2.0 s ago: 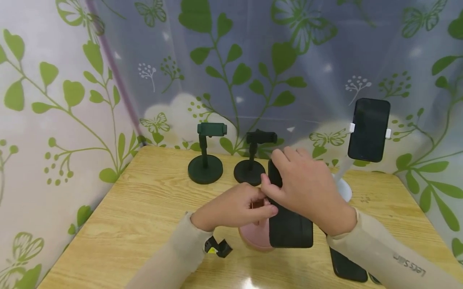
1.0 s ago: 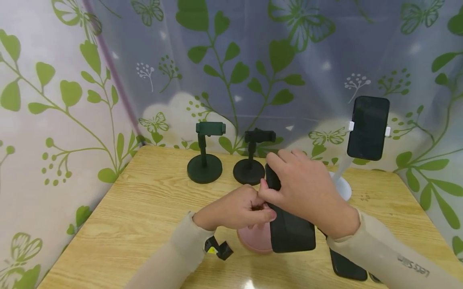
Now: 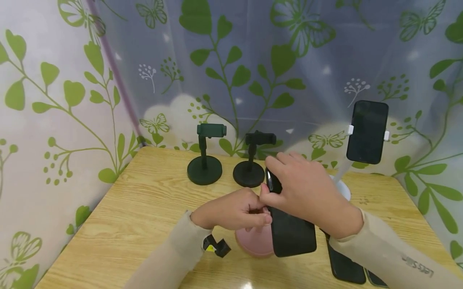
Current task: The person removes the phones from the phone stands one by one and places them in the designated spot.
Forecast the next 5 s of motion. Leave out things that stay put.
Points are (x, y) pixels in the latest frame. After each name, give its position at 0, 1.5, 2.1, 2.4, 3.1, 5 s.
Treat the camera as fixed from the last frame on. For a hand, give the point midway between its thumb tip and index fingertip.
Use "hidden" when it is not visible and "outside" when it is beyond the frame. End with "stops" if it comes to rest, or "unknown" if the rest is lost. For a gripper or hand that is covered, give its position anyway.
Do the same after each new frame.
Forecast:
black smartphone: (292, 214) (291, 221) (292, 222) (292, 223) (293, 225) (378, 247)
left hand: (262, 218) (261, 215) (266, 217) (264, 216) (264, 215) (272, 217)
right hand: (270, 180) (277, 183) (277, 181) (277, 181) (274, 181) (390, 221)

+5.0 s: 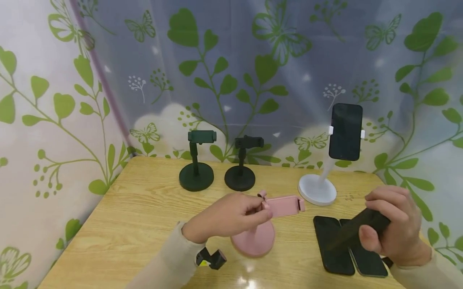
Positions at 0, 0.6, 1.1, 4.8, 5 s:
black smartphone: (356, 231) (401, 228) (405, 236) hidden (391, 248)
right hand: (364, 207) (401, 195) (378, 201) unknown

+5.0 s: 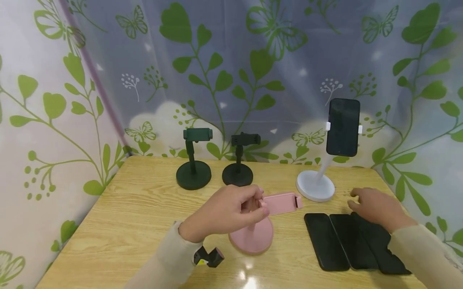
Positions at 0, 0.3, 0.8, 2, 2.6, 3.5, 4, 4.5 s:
pink phone stand: (253, 227) (253, 228) (253, 228) (256, 230) (265, 225) (280, 179) (280, 171) (279, 170)
left hand: (263, 205) (262, 206) (260, 206) (261, 210) (279, 202) (286, 156) (281, 145) (279, 145)

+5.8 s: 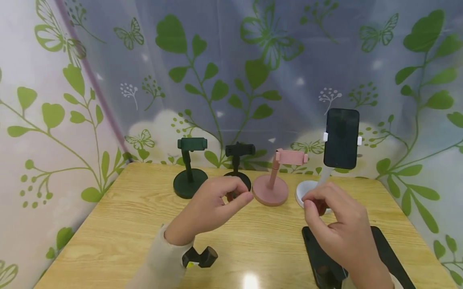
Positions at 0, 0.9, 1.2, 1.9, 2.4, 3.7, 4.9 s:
black smartphone: (341, 139) (341, 139) (341, 139) (341, 139) (341, 139) (340, 141) (343, 149)
left hand: (249, 197) (239, 194) (241, 194) (237, 200) (238, 198) (233, 194) (237, 196)
right hand: (301, 200) (292, 199) (292, 198) (291, 199) (291, 194) (326, 106) (318, 124)

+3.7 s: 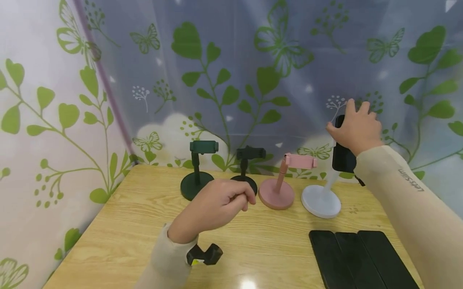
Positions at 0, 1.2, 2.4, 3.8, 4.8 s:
white phone stand: (329, 184) (327, 189) (328, 183) (270, 249) (264, 248)
black smartphone: (347, 146) (349, 154) (359, 150) (287, 221) (279, 211)
left hand: (248, 195) (252, 197) (252, 198) (251, 201) (250, 220)
right hand: (333, 113) (326, 129) (342, 123) (257, 186) (287, 176)

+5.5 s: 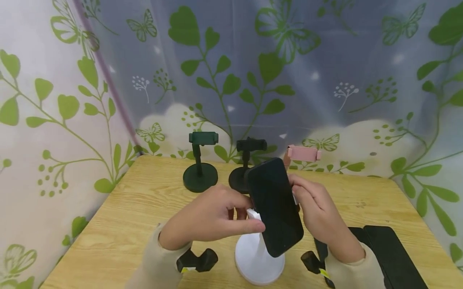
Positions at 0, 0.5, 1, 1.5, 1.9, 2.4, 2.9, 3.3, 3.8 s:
white phone stand: (260, 246) (259, 245) (263, 240) (263, 240) (265, 240) (266, 240) (265, 240) (265, 240) (269, 243)
black smartphone: (275, 207) (273, 205) (272, 195) (272, 195) (275, 195) (278, 195) (276, 196) (277, 195) (283, 199)
left hand: (253, 224) (254, 216) (249, 198) (249, 197) (253, 198) (254, 199) (254, 199) (255, 199) (262, 203)
right hand: (285, 185) (284, 184) (290, 188) (298, 195) (299, 193) (298, 193) (296, 193) (298, 179) (268, 154)

